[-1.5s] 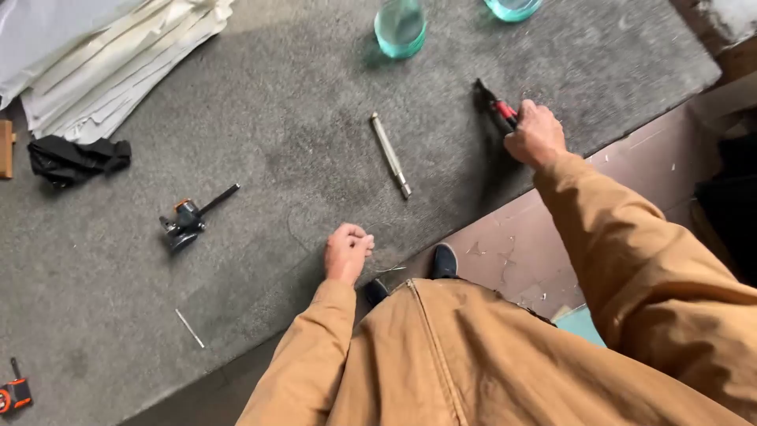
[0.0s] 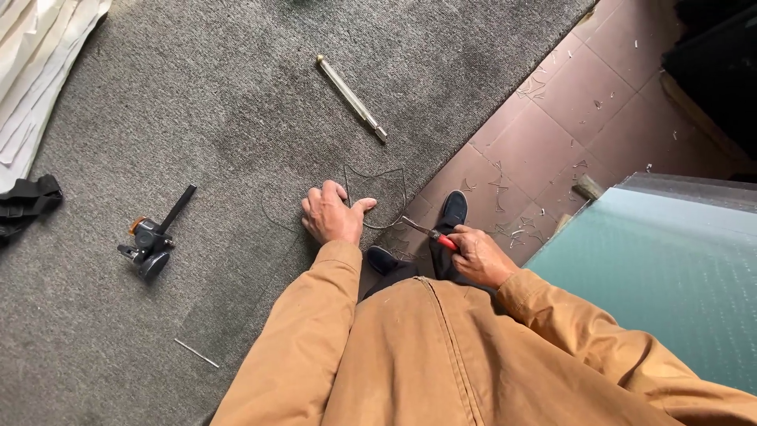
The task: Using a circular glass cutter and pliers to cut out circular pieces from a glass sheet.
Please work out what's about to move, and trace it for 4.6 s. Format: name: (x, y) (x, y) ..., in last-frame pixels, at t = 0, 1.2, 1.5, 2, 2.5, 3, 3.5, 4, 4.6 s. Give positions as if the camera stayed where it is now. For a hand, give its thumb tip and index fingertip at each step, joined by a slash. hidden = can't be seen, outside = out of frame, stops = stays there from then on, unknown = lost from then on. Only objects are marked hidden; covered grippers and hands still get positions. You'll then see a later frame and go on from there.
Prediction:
red-handled pliers: (438, 237) (445, 238) (435, 239) (448, 241) (450, 241) (437, 236) (441, 237) (433, 251) (420, 256)
left hand: (373, 203)/(344, 199) (368, 202)/(359, 185) (370, 199)/(337, 188) (374, 200)/(341, 197) (372, 199)/(351, 193) (373, 200)/(344, 183) stops
right hand: (457, 256)/(450, 254) (467, 261)/(458, 257) (457, 262)/(449, 258) (468, 260)/(460, 254) (472, 263)/(465, 259) (457, 260)/(450, 252) (459, 258)/(456, 256) (443, 277)/(440, 272) (430, 282)/(429, 277)

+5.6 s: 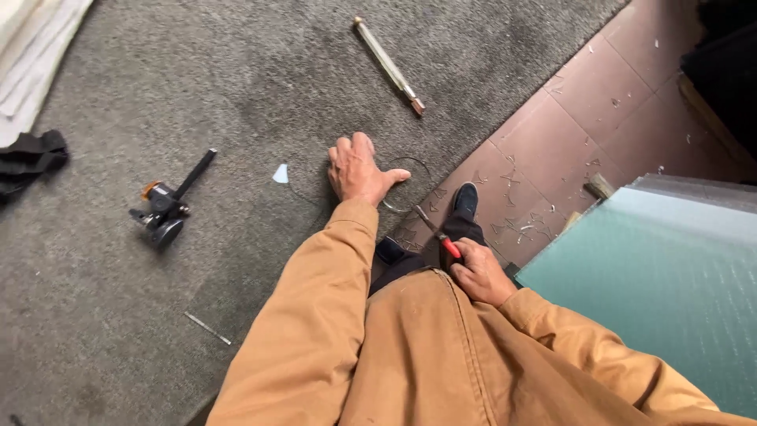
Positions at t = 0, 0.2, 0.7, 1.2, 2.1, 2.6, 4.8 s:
red-handled pliers: (442, 238) (462, 228) outside outside hidden hidden hidden
circular glass cutter with orange knob: (164, 208) (164, 208) (164, 208) (164, 208) (168, 200) (186, 201) (333, 217)
clear glass strip: (251, 266) (251, 266) (251, 266) (251, 266) (258, 254) (240, 246) (276, 235)
round clear glass piece: (405, 185) (416, 175) outside hidden hidden hidden hidden
left hand: (405, 176)/(369, 152) (349, 174)/(318, 167) unknown
right hand: (454, 265)/(450, 256) (472, 257)/(470, 250) outside outside (206, 174)/(182, 157) (227, 180)/(234, 175) (417, 180)/(411, 172)

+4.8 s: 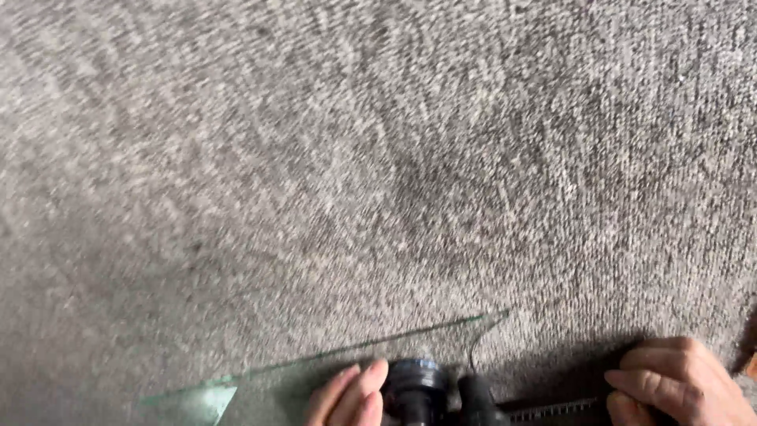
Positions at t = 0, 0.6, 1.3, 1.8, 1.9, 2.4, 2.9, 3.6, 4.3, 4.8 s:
circular glass cutter with orange knob: (450, 402) (453, 406) (447, 366) (437, 365) (463, 375) outside outside outside (475, 372) (481, 341)
left hand: outside/(372, 395) (423, 404)/(380, 360) (385, 357)/(393, 344) (374, 364)/(381, 354) (405, 382)/(396, 339) outside/(416, 355) (444, 366)/(416, 341) outside outside (218, 393)/(31, 421)
right hand: (608, 391)/(607, 372) (638, 343)/(625, 335) (601, 361)/(601, 357) (596, 355)/(599, 369) (612, 342)/(609, 361) outside outside outside/(476, 398) (549, 397)/(570, 395) (543, 396)/(575, 425)

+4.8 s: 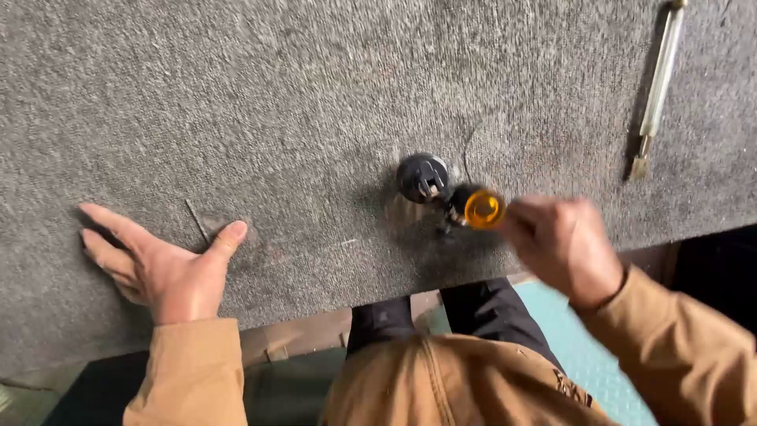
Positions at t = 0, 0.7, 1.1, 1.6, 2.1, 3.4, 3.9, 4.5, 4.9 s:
circular glass cutter with orange knob: (453, 196) (381, 243) (379, 248) (413, 156) (456, 174) (452, 211) (438, 201) (464, 234) (243, 60)
pen-style glass cutter: (658, 89) (658, 89) (658, 89) (658, 89) (658, 89) (658, 89) (658, 89) (649, 88) (567, 159)
left hand: (242, 227)/(83, 212) (239, 233)/(80, 229) (247, 224)/(79, 224) (246, 229)/(79, 224) (241, 232)/(81, 222) (298, 230)/(194, 199) (416, 203)/(406, 178) (451, 256)/(444, 236) (284, 100)/(231, 87)
right hand: (497, 217)/(517, 236) (383, 270)/(384, 237) (393, 264)/(331, 227) (384, 116)/(414, 21) (501, 167)/(563, 131) (510, 198)/(539, 162) (406, 195)/(417, 175) (611, 127)/(647, 124) (581, 198)/(582, 189)

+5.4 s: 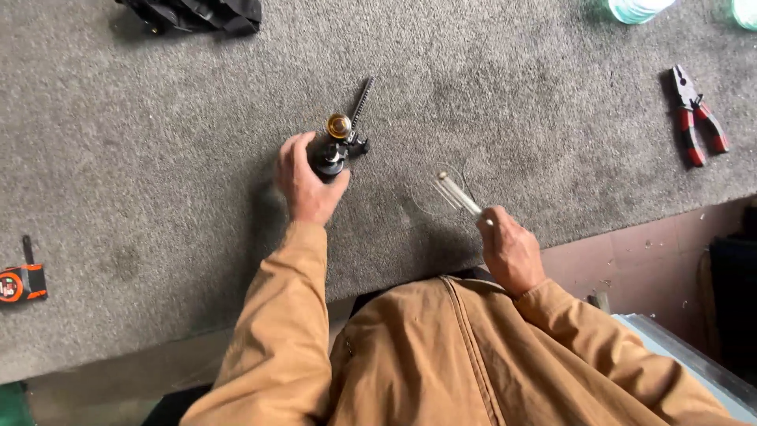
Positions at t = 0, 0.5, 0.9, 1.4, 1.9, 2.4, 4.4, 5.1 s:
red-handled pliers: (693, 112) (693, 112) (693, 112) (693, 112) (693, 112) (693, 112) (688, 133) outside
pen-style glass cutter: (467, 201) (496, 194) (514, 223) (497, 225) (485, 236) (487, 249) (591, 161) (591, 161)
clear glass strip: (381, 213) (383, 212) (412, 199) (412, 200) (410, 200) (420, 199) hidden (372, 214)
left hand: (342, 171)/(309, 140) (332, 223)/(296, 225) (360, 216)/(324, 213) (360, 214)/(322, 210) (406, 220)/(378, 177) (413, 223)/(383, 177) unknown
right hand: (480, 225)/(482, 219) (487, 219)/(488, 222) (475, 211)/(479, 214) (473, 207)/(477, 216) (463, 212)/(474, 223) (470, 234)/(482, 244) (640, 162)/(681, 129) (700, 239)/(692, 241)

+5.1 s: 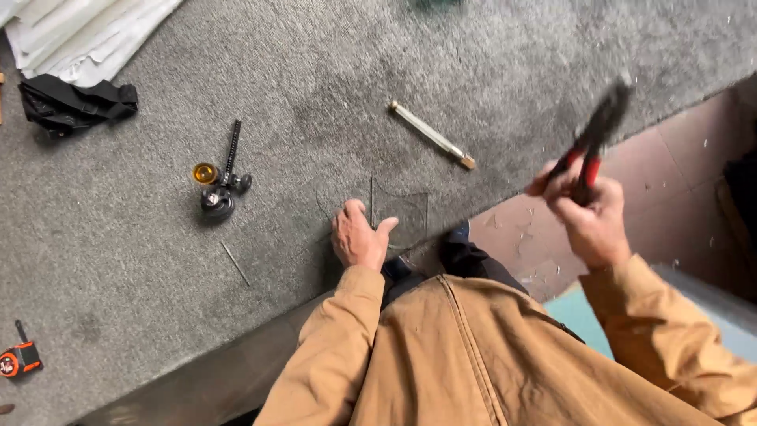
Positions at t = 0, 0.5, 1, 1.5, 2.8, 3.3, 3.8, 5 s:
red-handled pliers: (591, 140) (459, 283) (453, 282) (471, 296) (453, 275) (459, 285) (446, 280) (459, 277)
round clear glass piece: (399, 219) (409, 222) (407, 225) (409, 229) (406, 226) (415, 234) (409, 231) (412, 228)
left hand: (393, 223)/(362, 211) (406, 224)/(379, 212) (406, 224)/(379, 212) (418, 233)/(380, 218) (407, 221)/(385, 207) (417, 220)/(412, 207) (405, 224)/(378, 203) (413, 230)/(393, 208)
right hand: (545, 195)/(535, 200) (469, 312)/(459, 297) (465, 305)/(459, 298) (480, 311)/(478, 301) (470, 300)/(464, 293) (480, 311)/(473, 298) (464, 306)/(459, 297) (478, 296)/(473, 293)

